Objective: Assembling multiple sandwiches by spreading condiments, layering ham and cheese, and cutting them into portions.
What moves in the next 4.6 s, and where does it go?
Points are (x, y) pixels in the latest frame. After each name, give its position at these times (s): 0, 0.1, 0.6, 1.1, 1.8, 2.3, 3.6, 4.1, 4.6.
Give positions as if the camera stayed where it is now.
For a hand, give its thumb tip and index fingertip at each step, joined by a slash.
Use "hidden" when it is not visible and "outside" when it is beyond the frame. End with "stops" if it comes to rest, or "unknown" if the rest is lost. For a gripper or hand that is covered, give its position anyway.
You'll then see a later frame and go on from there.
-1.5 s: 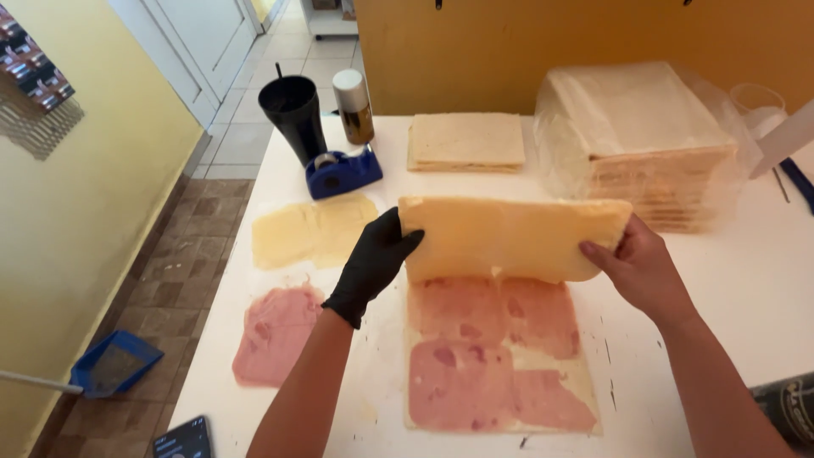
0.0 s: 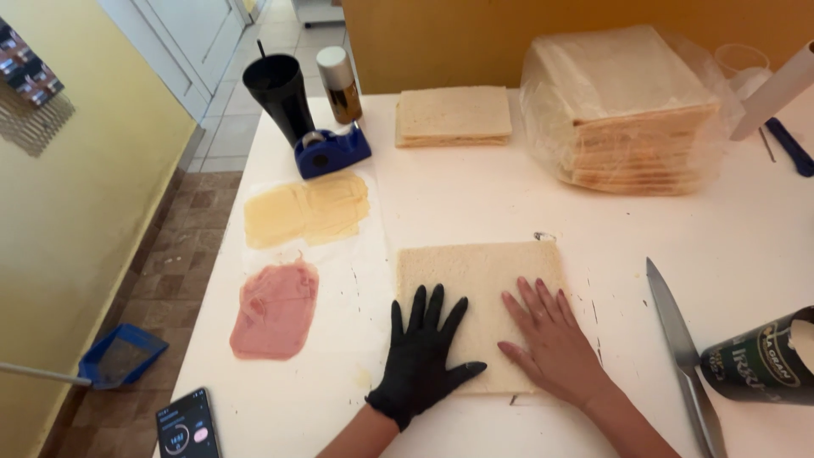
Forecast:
large steel kitchen knife: (684, 356) (684, 356) (684, 356) (682, 357) (483, 323) (483, 323) (479, 317) (484, 353) (490, 376)
left hand: (482, 368)/(464, 301) (481, 367)/(464, 301) (501, 326)/(485, 264) (499, 333)/(480, 272) (473, 311)/(468, 271) stops
right hand: (501, 346)/(504, 296) (502, 346)/(504, 297) (525, 316)/(543, 273) (693, 407)/(705, 389) (488, 368)/(492, 320) (484, 367)/(490, 320) (465, 345)/(491, 315) (484, 376)/(487, 362) (492, 403)/(492, 394)

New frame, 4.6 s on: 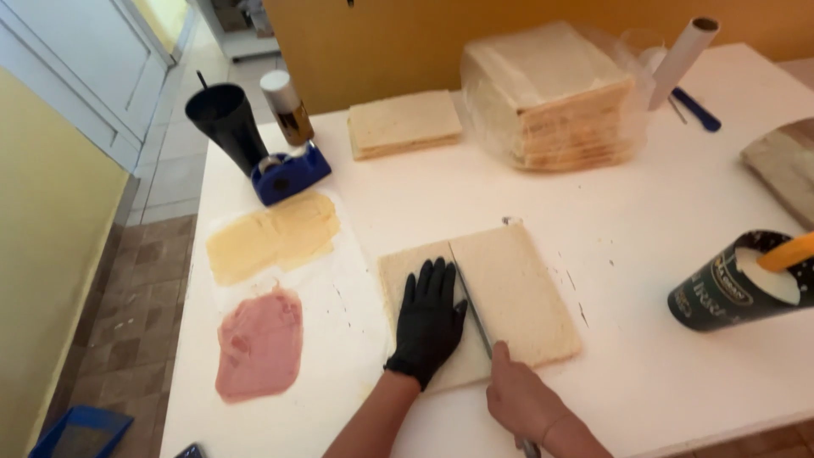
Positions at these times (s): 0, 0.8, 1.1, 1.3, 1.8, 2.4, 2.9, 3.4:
large steel kitchen knife: (492, 356) (502, 387) (532, 425) (653, 373) (678, 330) (686, 328) stops
rectangular sandwich half: hidden (430, 315) (430, 315) (434, 318) (440, 321) (497, 317) (528, 297) (529, 298)
left hand: (460, 301)/(449, 264) (460, 301)/(450, 263) (460, 296)/(449, 258) (449, 266)/(431, 236) (433, 274)/(422, 239) (505, 253)/(491, 220) (518, 237)/(507, 219) (528, 249)/(499, 230)
right hand: (498, 384)/(496, 375) (518, 441)/(518, 396) (565, 444)/(570, 430) (650, 422)/(662, 409) (665, 377)/(687, 351) (530, 367)/(533, 333) (562, 328)/(581, 309) (561, 327)/(576, 306)

